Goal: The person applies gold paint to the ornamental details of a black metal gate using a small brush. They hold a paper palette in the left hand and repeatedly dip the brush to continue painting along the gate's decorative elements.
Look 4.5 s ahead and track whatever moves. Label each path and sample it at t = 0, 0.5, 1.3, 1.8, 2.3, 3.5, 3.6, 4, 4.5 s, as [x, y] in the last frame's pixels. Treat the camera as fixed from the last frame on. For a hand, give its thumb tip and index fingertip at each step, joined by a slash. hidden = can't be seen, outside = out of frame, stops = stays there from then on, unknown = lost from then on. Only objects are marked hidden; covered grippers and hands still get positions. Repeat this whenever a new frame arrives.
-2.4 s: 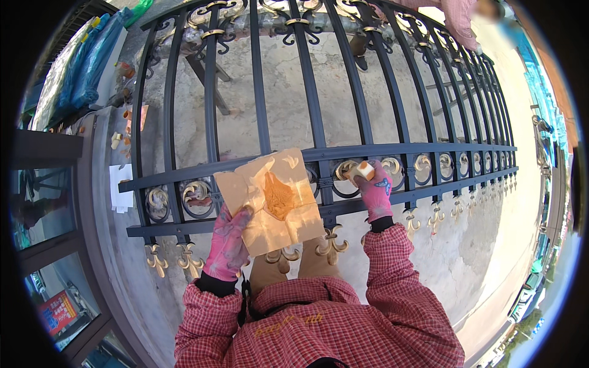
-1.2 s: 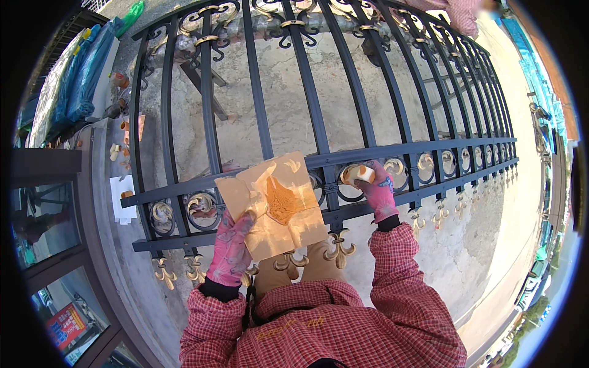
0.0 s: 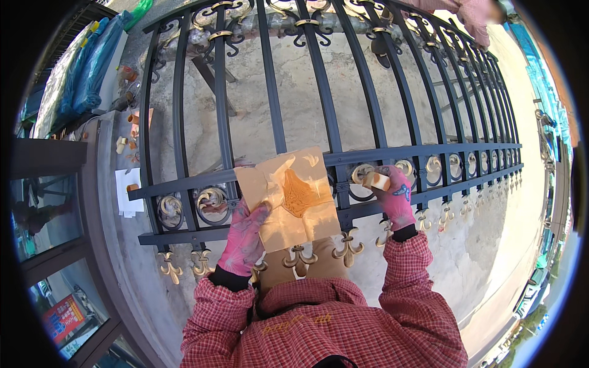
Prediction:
brown paper palette with gold paint: [290, 198] [296, 204] [306, 183] [308, 178] [307, 176] [284, 189] [282, 190] [278, 211] [279, 239]
small white sponge paint applicator: [374, 180] [337, 212] [376, 176] [379, 193] [379, 186] [372, 183] [374, 184] [370, 207] [318, 244]
left hand: [266, 209]/[264, 187] [276, 210]/[276, 188] [281, 190]/[279, 173] [285, 183]/[284, 166] [283, 181]/[281, 163] [259, 194]/[259, 175] [258, 196]/[259, 176] [256, 219]/[254, 197] [264, 247]/[258, 227]
right hand: [373, 185]/[378, 170] [338, 221]/[342, 193] [367, 178]/[381, 176] [371, 193]/[383, 191] [369, 186]/[381, 187] [368, 187]/[382, 177] [368, 188]/[382, 177] [360, 214]/[373, 194] [321, 248]/[313, 228]

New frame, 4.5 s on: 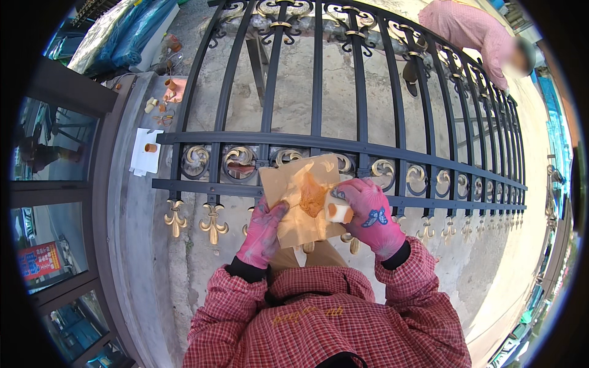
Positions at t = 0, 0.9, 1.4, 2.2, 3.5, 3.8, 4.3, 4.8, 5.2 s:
brown paper palette with gold paint: [302, 200] [259, 179] [259, 176] [256, 167] [259, 153] [251, 155] [247, 170] [233, 176] [214, 173]
small white sponge paint applicator: [338, 210] [340, 172] [339, 171] [352, 170] [359, 178] [383, 184] [302, 168] [312, 170] [309, 159]
left hand: [286, 204]/[285, 185] [235, 186]/[237, 173] [236, 183]/[238, 170] [234, 171]/[235, 157] [233, 157]/[239, 143] [227, 157]/[233, 142] [228, 174]/[231, 156] [212, 183]/[215, 168] [193, 179]/[197, 164]
right hand: [339, 216]/[337, 192] [343, 177]/[341, 161] [341, 177]/[342, 161] [347, 172]/[360, 161] [352, 179]/[365, 177] [374, 182]/[390, 179] [290, 179]/[305, 154] [304, 178]/[317, 159] [304, 163]/[315, 154]

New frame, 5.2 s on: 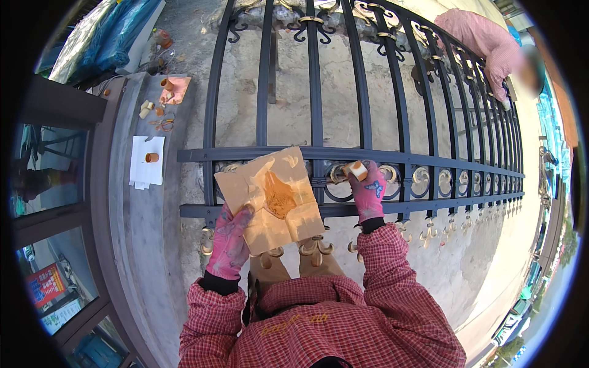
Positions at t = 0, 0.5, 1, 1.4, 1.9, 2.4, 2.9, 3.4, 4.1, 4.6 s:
brown paper palette with gold paint: [271, 200] [263, 193] [264, 191] [261, 191] [261, 190] [260, 189] [261, 189] [263, 188] [269, 197] [269, 178]
small white sponge paint applicator: [355, 170] [362, 177] [351, 175] [358, 174] [353, 172] [347, 177] [345, 179] [354, 182] [300, 217] [361, 180]
left hand: [249, 212]/[245, 190] [238, 205]/[235, 184] [239, 201]/[238, 181] [234, 201]/[235, 183] [235, 198]/[236, 180] [236, 198]/[236, 177] [235, 199]/[236, 178] [240, 197]/[240, 176] [249, 200]/[254, 180] [244, 182]/[245, 161]
right hand: [350, 174]/[361, 164] [354, 180]/[364, 170] [348, 178]/[358, 168] [352, 176]/[363, 172] [346, 175]/[358, 172] [344, 184]/[352, 172] [349, 188]/[348, 170] [356, 185]/[359, 173] [301, 226]/[299, 198] [349, 180]/[368, 179]

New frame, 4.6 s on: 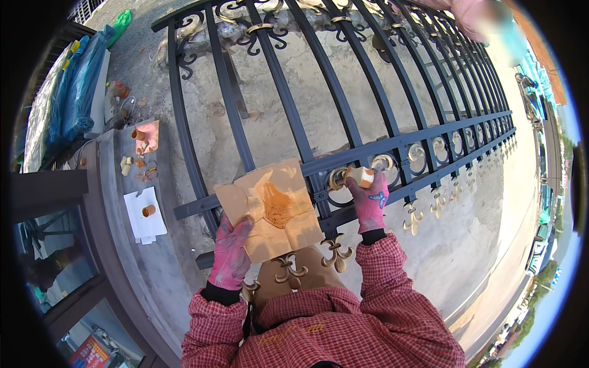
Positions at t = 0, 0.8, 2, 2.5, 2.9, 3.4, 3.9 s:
brown paper palette with gold paint: [271, 210] [261, 203] [234, 217] [211, 240] [213, 244] [209, 238] [209, 234]
small white sponge paint applicator: [360, 177] [354, 177] [367, 187] [250, 247] [282, 233] [305, 197] [299, 193]
left hand: [249, 222]/[242, 200] [240, 217]/[233, 197] [213, 233]/[209, 214] [197, 249]/[195, 230] [194, 255]/[193, 235] [189, 249]/[189, 230] [188, 247]/[188, 229]
right hand: [348, 181]/[366, 173] [346, 180]/[360, 172] [359, 190]/[372, 177] [254, 251]/[246, 234] [277, 236]/[283, 224] [305, 203]/[309, 187] [301, 199]/[306, 183]

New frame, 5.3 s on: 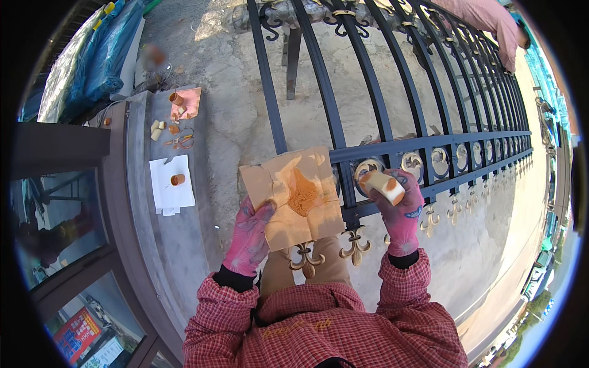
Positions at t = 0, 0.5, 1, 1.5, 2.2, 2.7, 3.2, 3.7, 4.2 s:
brown paper palette with gold paint: [294, 198] [303, 206] [292, 193] [292, 190] [292, 188] [292, 187] [292, 182] [290, 182] [282, 184]
small white sponge paint applicator: [382, 186] [352, 214] [367, 177] [368, 181] [381, 170] [389, 174] [389, 174] [382, 169] [377, 166]
left hand: [271, 207]/[269, 186] [280, 212]/[278, 190] [269, 201]/[264, 179] [268, 197]/[263, 177] [266, 197]/[263, 175] [267, 195]/[263, 175] [266, 190]/[262, 169] [264, 190]/[261, 168] [256, 193]/[254, 172]
right hand: [374, 191]/[388, 175] [350, 221]/[359, 200] [369, 183]/[378, 168] [368, 187]/[374, 170] [374, 173]/[388, 168] [380, 175]/[394, 170] [380, 173]/[393, 170] [375, 171]/[389, 164] [368, 173]/[381, 164]

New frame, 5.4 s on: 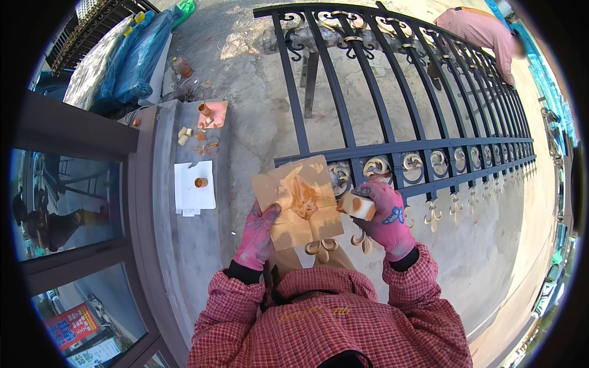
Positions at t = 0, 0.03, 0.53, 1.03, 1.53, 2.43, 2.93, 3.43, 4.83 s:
brown paper palette with gold paint: [298, 201] [295, 199] [246, 166] [245, 153] [240, 146] [234, 146] [234, 148] [251, 157] [269, 153]
small white sponge paint applicator: [356, 205] [362, 204] [355, 182] [354, 179] [352, 180] [344, 182] [341, 188] [346, 176] [348, 179]
left hand: [278, 207]/[274, 190] [274, 206]/[271, 189] [224, 165]/[229, 155] [219, 150]/[227, 141] [215, 145]/[222, 135] [209, 145]/[216, 135] [209, 146]/[217, 137] [228, 156]/[235, 145] [248, 148]/[255, 137]
right hand: [352, 217]/[356, 190] [358, 216]/[365, 188] [351, 184]/[363, 176] [347, 182]/[361, 175] [344, 183]/[356, 174] [338, 185]/[348, 174] [340, 194]/[346, 179] [335, 182]/[350, 169] [341, 180]/[356, 177]

